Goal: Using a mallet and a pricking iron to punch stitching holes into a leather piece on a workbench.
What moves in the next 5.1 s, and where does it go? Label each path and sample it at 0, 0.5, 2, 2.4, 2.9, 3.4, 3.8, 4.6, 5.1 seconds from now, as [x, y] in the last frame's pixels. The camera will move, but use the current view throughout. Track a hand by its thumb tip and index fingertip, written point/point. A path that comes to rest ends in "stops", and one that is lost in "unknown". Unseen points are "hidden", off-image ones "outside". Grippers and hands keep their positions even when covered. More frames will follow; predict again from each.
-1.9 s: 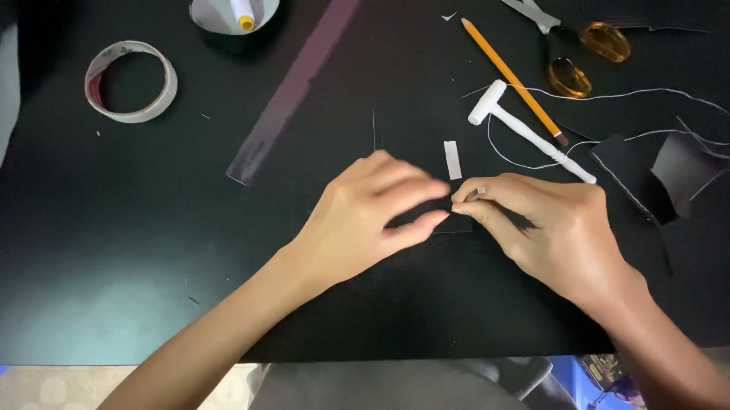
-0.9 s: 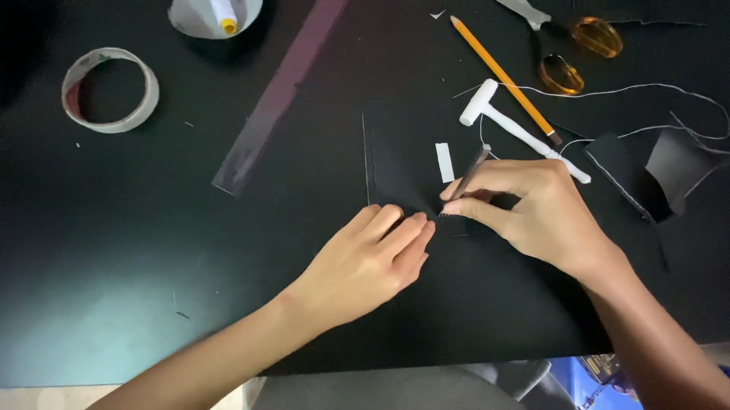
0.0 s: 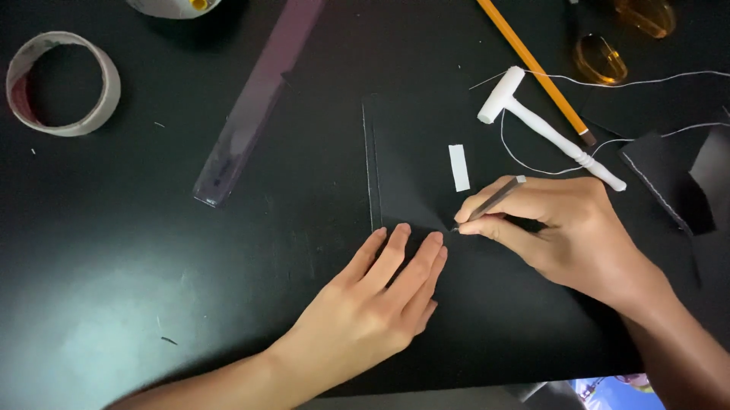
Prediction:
metal pricking iron: [488, 204] [481, 217] [493, 236] [491, 235] [496, 239] [490, 233] [488, 232] [492, 235] [497, 243]
white mallet: [543, 129] [543, 129] [543, 129] [542, 123] [549, 137] [661, 107] [617, 225] [688, 177] [604, 199]
left hand: [431, 301]/[440, 256] [433, 298]/[442, 256] [493, 240]/[488, 250] [489, 248]/[485, 248] [491, 252]/[489, 251] [483, 249]/[483, 243] [482, 251]/[481, 245] [488, 254]/[489, 247] [492, 256]/[486, 259]
right hand: [465, 234]/[469, 229] [469, 232]/[466, 236] [561, 201]/[583, 148] [590, 163]/[598, 154] [615, 188]/[610, 170] [702, 183]/[686, 238] [710, 312]/[684, 308] outside/[691, 280] [686, 290]/[674, 281]

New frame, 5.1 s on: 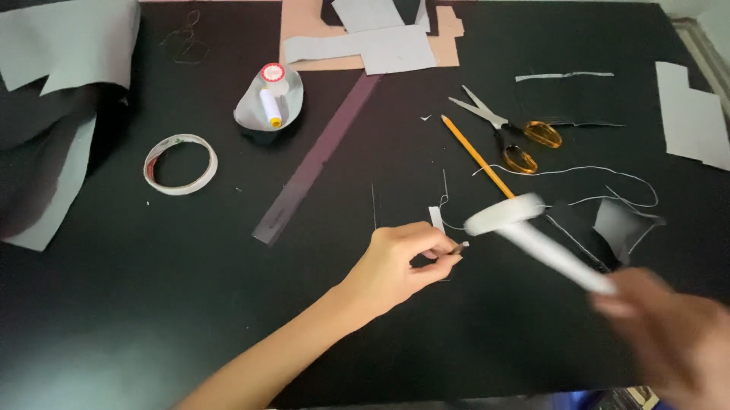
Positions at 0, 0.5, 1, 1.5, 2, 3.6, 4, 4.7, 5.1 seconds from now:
metal pricking iron: [457, 249] [456, 250] [453, 248] [453, 249] [452, 251] [451, 253] [449, 243] [460, 243] [470, 239]
white mallet: [540, 245] [521, 250] [522, 255] [593, 231] hidden [631, 196] [500, 185] [466, 216] [478, 205]
left hand: [456, 260]/[452, 259] [456, 262]/[449, 262] [453, 261]/[449, 258] [451, 261]/[448, 260] [450, 262]/[445, 262] [450, 264]/[447, 260] [440, 260]/[449, 238] [409, 275]/[421, 274] [419, 275]/[414, 282]
right hand: [605, 304]/[600, 302] [598, 309]/[588, 301] [602, 308]/[610, 304] [647, 306]/[649, 314] unknown

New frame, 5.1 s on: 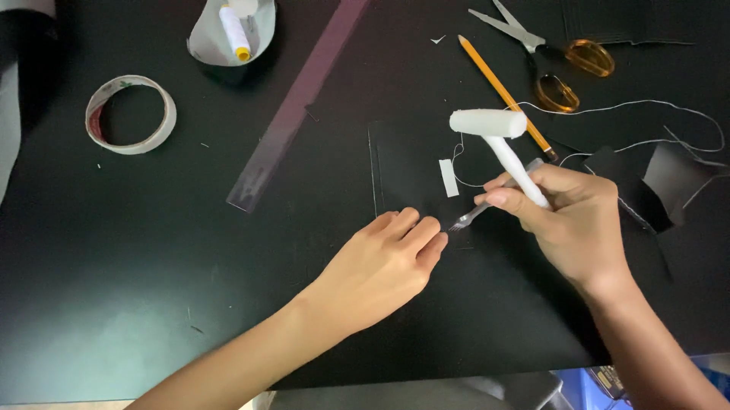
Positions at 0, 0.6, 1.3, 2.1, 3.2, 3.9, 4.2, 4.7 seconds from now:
metal pricking iron: [493, 198] [474, 201] [471, 203] [463, 211] [463, 212] [478, 208] [473, 209] [460, 215]
white mallet: [505, 154] [479, 170] [474, 173] [458, 193] [445, 209] [479, 182] [472, 193] [439, 213]
left hand: [427, 242]/[421, 249] [412, 251]/[422, 246] [413, 253]/[424, 245] [411, 253]/[417, 250] [404, 255]/[412, 255] [404, 272]/[419, 250] stops
right hand: [487, 196]/[489, 191] [469, 203]/[467, 196] [465, 206]/[463, 199] [456, 218]/[464, 212] [453, 220]/[455, 221] [469, 212]/[476, 204] [465, 214]/[474, 213] [449, 226]/[450, 218]

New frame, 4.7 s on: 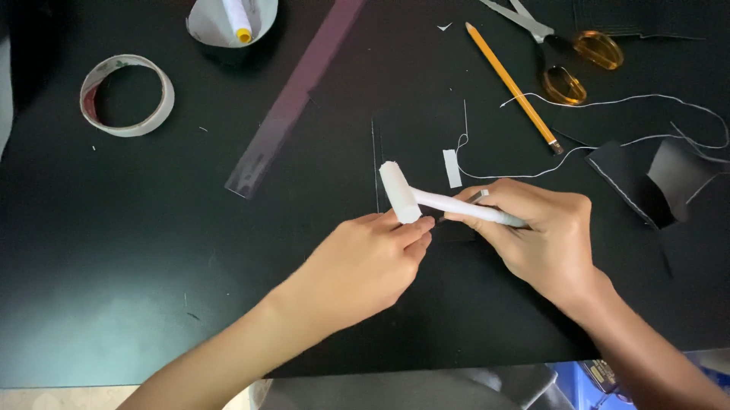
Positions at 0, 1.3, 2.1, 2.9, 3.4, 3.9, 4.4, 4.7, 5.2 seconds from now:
metal pricking iron: [465, 205] [483, 184] [485, 185] [485, 189] [484, 190] [484, 190] [483, 190] [478, 193] [472, 197]
white mallet: [444, 203] [451, 182] [452, 184] [450, 189] [450, 193] [452, 195] [450, 195] [446, 199] [438, 205]
left hand: [406, 265]/[420, 246] [411, 261]/[424, 234] [413, 264]/[426, 232] [414, 263]/[425, 238] [410, 261]/[426, 237] [413, 266]/[424, 231] stops
right hand: [454, 215]/[455, 208] [462, 212]/[480, 194] [463, 211]/[486, 196] [459, 213]/[485, 203] [456, 216]/[483, 203] [458, 217]/[479, 201] [456, 217]/[480, 204] [454, 220]/[478, 209] [452, 222]/[475, 213]

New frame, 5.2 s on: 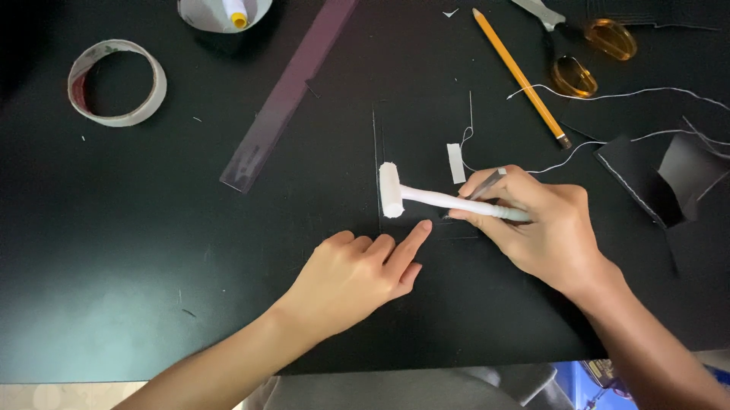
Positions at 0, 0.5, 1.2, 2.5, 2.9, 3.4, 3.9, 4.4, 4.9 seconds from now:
metal pricking iron: [476, 192] [477, 197] [473, 200] [485, 199] [487, 197] [486, 193] [490, 199] [480, 196] [479, 202]
white mallet: [440, 200] [442, 206] [432, 209] [444, 207] [449, 204] [453, 207] [479, 233] [622, 203] [551, 210]
left hand: [414, 264]/[424, 225] [412, 264]/[422, 226] [413, 267]/[425, 228] [367, 137]/[393, 168] [353, 137]/[382, 146] [492, 212]/[485, 189] [490, 204]/[467, 213] [477, 204]/[469, 206] [474, 214]/[468, 209]
right hand: [455, 218]/[479, 210] [457, 218]/[468, 208] [458, 218]/[465, 209] [463, 222]/[469, 214] [462, 222]/[469, 208] [469, 211]/[476, 210] [487, 247]/[485, 209] [648, 278]/[620, 259] [606, 278]/[588, 238]

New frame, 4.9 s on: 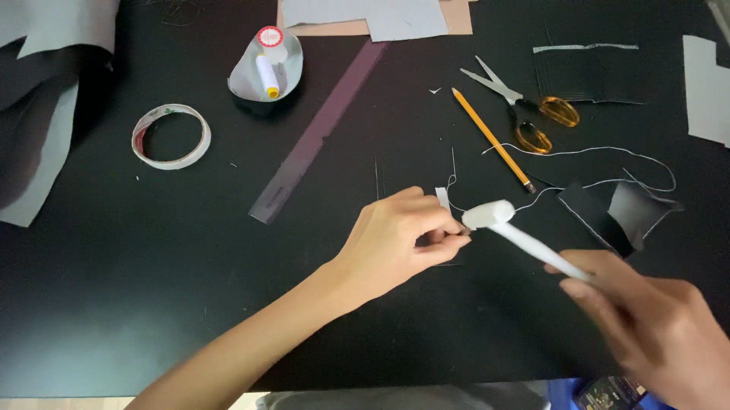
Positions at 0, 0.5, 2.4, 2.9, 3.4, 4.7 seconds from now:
white mallet: [522, 240] [546, 229] [587, 222] [633, 217] [712, 209] [641, 234]
right hand: [569, 295]/[553, 263] [600, 294]/[582, 287] [649, 296]/[654, 297] unknown

